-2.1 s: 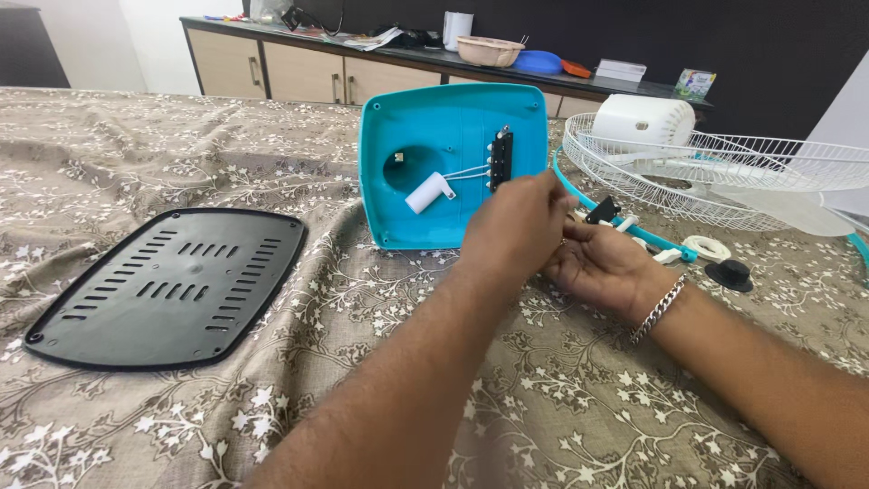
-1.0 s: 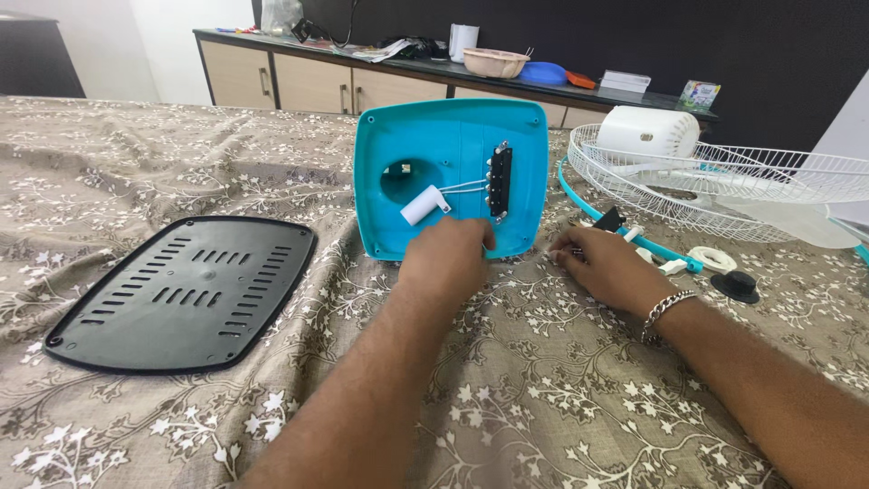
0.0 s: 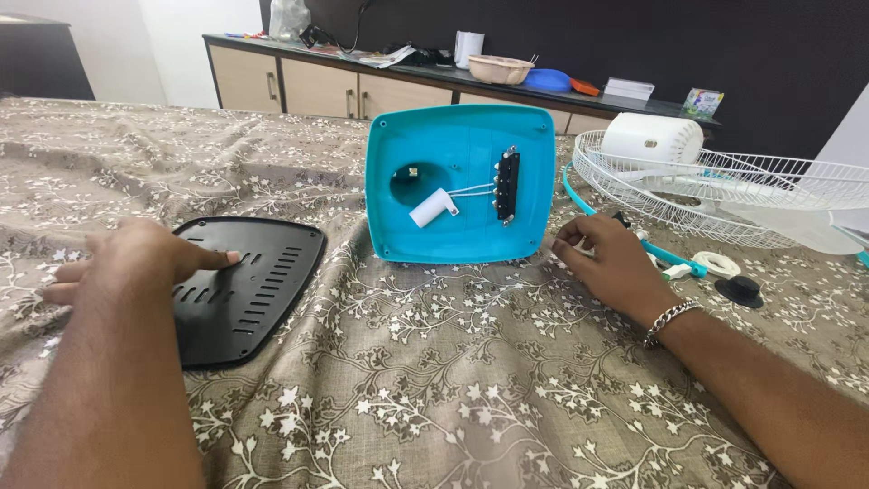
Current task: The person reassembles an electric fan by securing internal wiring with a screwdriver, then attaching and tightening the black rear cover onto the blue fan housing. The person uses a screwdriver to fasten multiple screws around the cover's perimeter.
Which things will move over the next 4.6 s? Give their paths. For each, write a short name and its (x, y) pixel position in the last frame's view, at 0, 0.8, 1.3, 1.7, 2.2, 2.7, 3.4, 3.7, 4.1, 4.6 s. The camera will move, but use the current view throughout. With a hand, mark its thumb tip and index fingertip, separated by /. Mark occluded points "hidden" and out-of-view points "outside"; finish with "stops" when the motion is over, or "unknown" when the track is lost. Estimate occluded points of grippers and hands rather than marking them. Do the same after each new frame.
black vented fan base cover: (217, 289) (254, 53) (492, 97) (504, 153) (483, 183) (481, 180) (473, 186) (475, 183) (474, 189) (471, 190)
left hand: (233, 259)/(131, 247) (256, 51)/(241, 10) (521, 146)/(530, 154) (435, 158)/(380, 126) (409, 169)/(371, 154) (403, 163)/(374, 160) (392, 180)/(373, 166) (397, 170)/(376, 159) (388, 167)/(373, 146) (383, 164)/(376, 134)
right hand: (554, 246)/(562, 243) (573, 188)/(549, 219) (614, 98)/(576, 110) (586, 164)/(582, 142) (566, 181)/(571, 156) (578, 174)/(565, 159) (565, 187)/(567, 172) (566, 189)/(568, 178) (559, 191)/(564, 181) (560, 191)/(550, 190)

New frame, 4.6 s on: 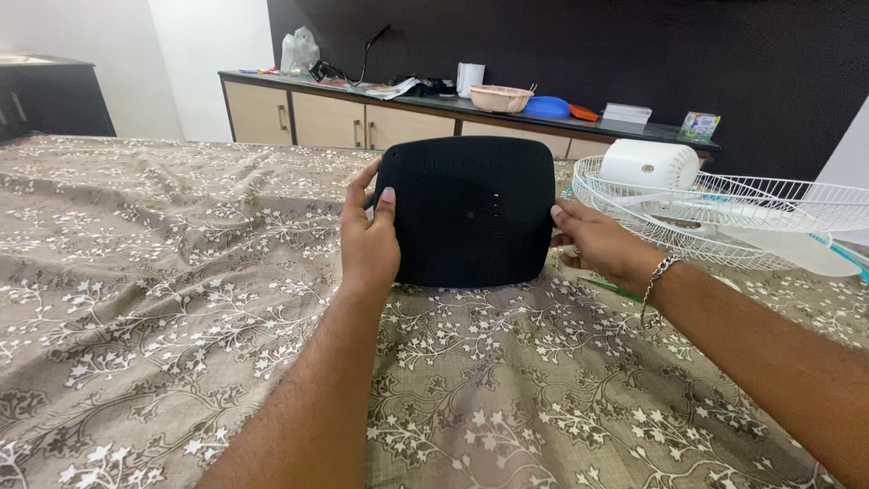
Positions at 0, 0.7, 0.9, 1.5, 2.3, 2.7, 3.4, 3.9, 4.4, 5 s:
left hand: (386, 190)/(379, 161) (387, 172)/(376, 148) (382, 169)/(369, 154) (413, 155)/(381, 145) (405, 150)/(386, 132) (404, 151)/(382, 141) (403, 153)/(386, 144) (408, 153)/(399, 137) (411, 159)/(395, 137) (402, 145)/(398, 135)
right hand: (556, 210)/(548, 208) (555, 202)/(545, 233) (551, 207)/(542, 220) (551, 194)/(542, 205) (546, 208)/(549, 175) (552, 201)/(550, 180) (544, 201)/(543, 187) (558, 176)/(549, 187) (559, 171)/(540, 188) (554, 170)/(544, 179)

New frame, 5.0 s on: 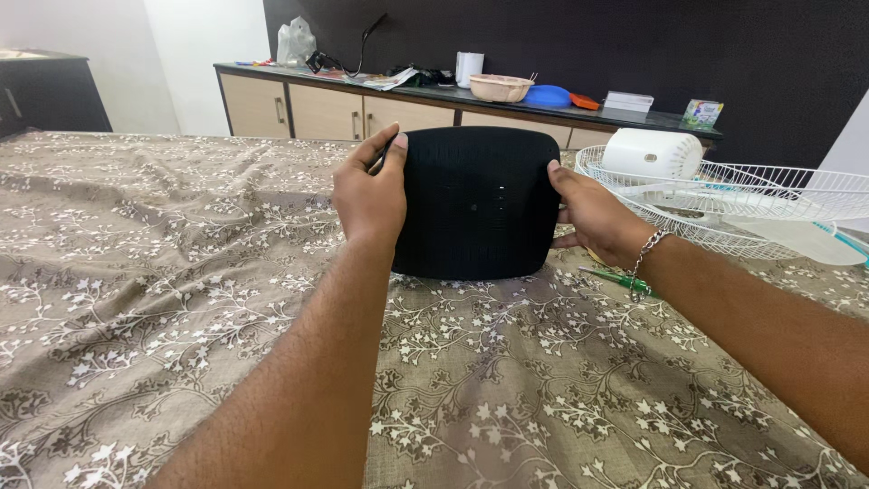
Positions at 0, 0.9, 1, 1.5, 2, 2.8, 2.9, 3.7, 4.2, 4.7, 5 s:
black vented fan base cover: (472, 206) (466, 208) (467, 208) (466, 211) (467, 207) (458, 194) (453, 187) (470, 204) (462, 209) (462, 212) (461, 218)
left hand: (400, 140)/(396, 130) (440, 215)/(369, 170) (439, 224)/(375, 190) (439, 225)/(376, 210) (440, 223)/(375, 207) (431, 213)/(365, 214) (422, 208)/(361, 211) (421, 204)/(384, 210) (406, 196)/(380, 196) (410, 196)/(371, 197) (471, 161)/(448, 107)
right hand: (555, 165)/(544, 173) (531, 173)/(545, 186) (535, 181)/(542, 191) (529, 261)/(554, 219) (547, 241)/(560, 217) (530, 226)/(529, 236) (526, 223)/(523, 238) (541, 211)/(537, 216) (530, 213)/(540, 179) (537, 207)/(536, 184) (537, 211)/(536, 186)

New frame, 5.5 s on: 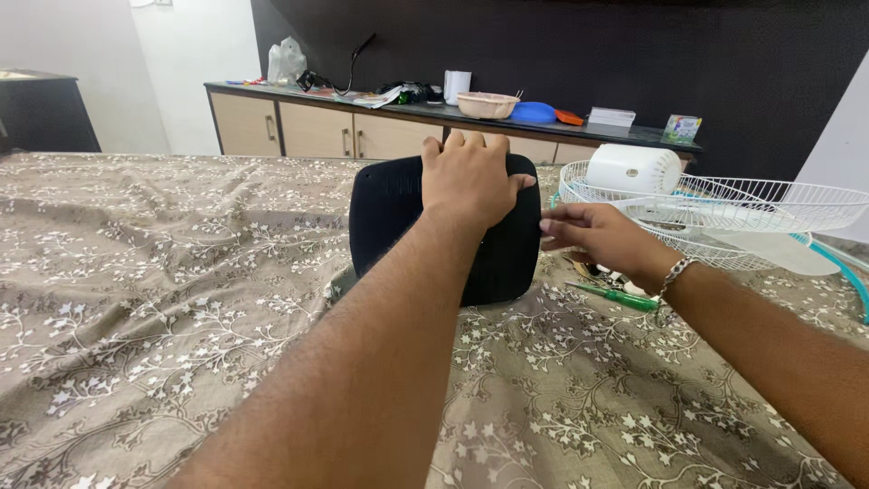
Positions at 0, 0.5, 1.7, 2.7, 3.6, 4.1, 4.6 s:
green screwdriver: (618, 296) (618, 296) (618, 296) (618, 296) (618, 296) (618, 296) (602, 250)
left hand: (531, 180)/(496, 150) (527, 179)/(492, 154) (526, 180)/(493, 153) (513, 177)/(493, 149) (517, 180)/(495, 149) (529, 183)/(514, 163) (519, 178)/(522, 164)
right hand: (549, 228)/(543, 223) (582, 301)/(591, 305) (544, 173)/(546, 176) (540, 171)/(529, 171) (527, 168)/(540, 174) (581, 221)/(582, 230) (604, 286)/(606, 284)

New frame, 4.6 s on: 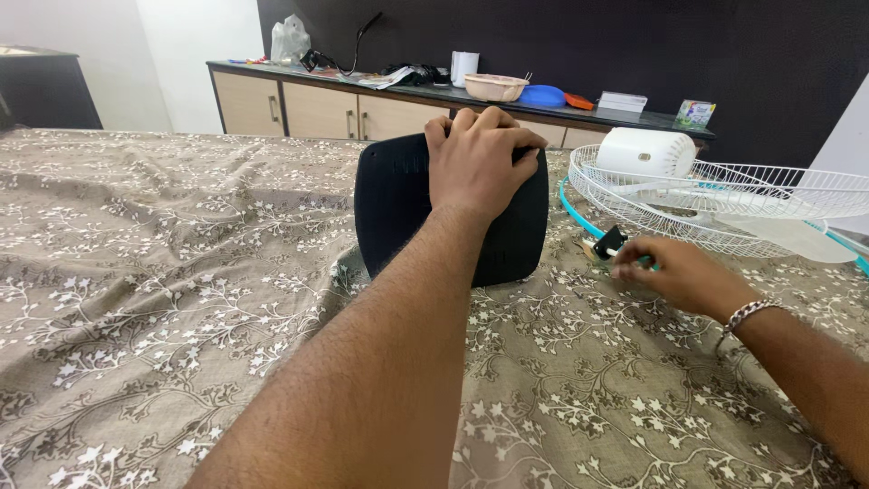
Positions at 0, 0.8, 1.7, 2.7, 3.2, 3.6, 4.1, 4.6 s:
green screwdriver: (618, 240) (597, 159) (576, 145) (567, 153) (570, 148) (580, 142) (580, 153) (578, 145)
right hand: (615, 275)/(616, 273) (578, 164)/(592, 159) (565, 149)/(568, 117) (573, 167)/(571, 131) (571, 152)/(566, 123) (574, 154)/(582, 118) (567, 165)/(572, 129) (566, 152)/(572, 124)

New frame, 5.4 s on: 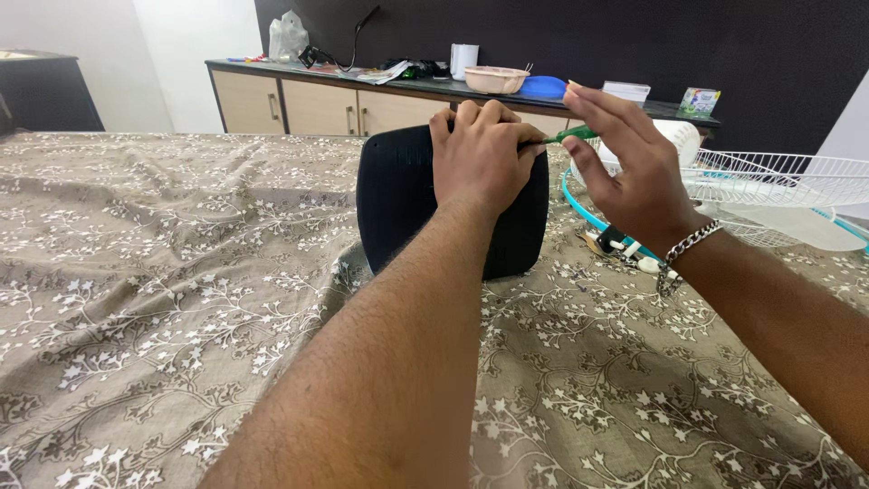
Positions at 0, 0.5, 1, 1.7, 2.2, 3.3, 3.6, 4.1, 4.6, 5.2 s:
black vented fan base cover: (452, 204) (452, 204) (450, 204) (451, 206) (451, 205) (456, 203) (454, 202) (439, 192) (454, 179) (449, 177)
green screwdriver: (573, 134) (562, 137) (580, 146) (575, 146) (595, 136) (597, 271) (605, 260) (612, 261) (608, 263) (612, 248)
left hand: (540, 149)/(533, 138) (539, 149)/(531, 138) (537, 149)/(531, 140) (537, 149)/(530, 142) (537, 151)/(530, 140) (431, 243)/(383, 232) (425, 233)/(384, 227) (392, 214)/(345, 215) (427, 205)/(377, 205) (456, 221)/(407, 227)
right hand: (566, 146)/(568, 100) (568, 140)/(558, 122) (583, 158)/(579, 116) (564, 157)/(568, 103) (577, 138)/(592, 100) (577, 294)/(594, 289) (580, 295)/(603, 287) (588, 276)/(580, 266) (587, 276)/(586, 269) (589, 252)/(593, 255)

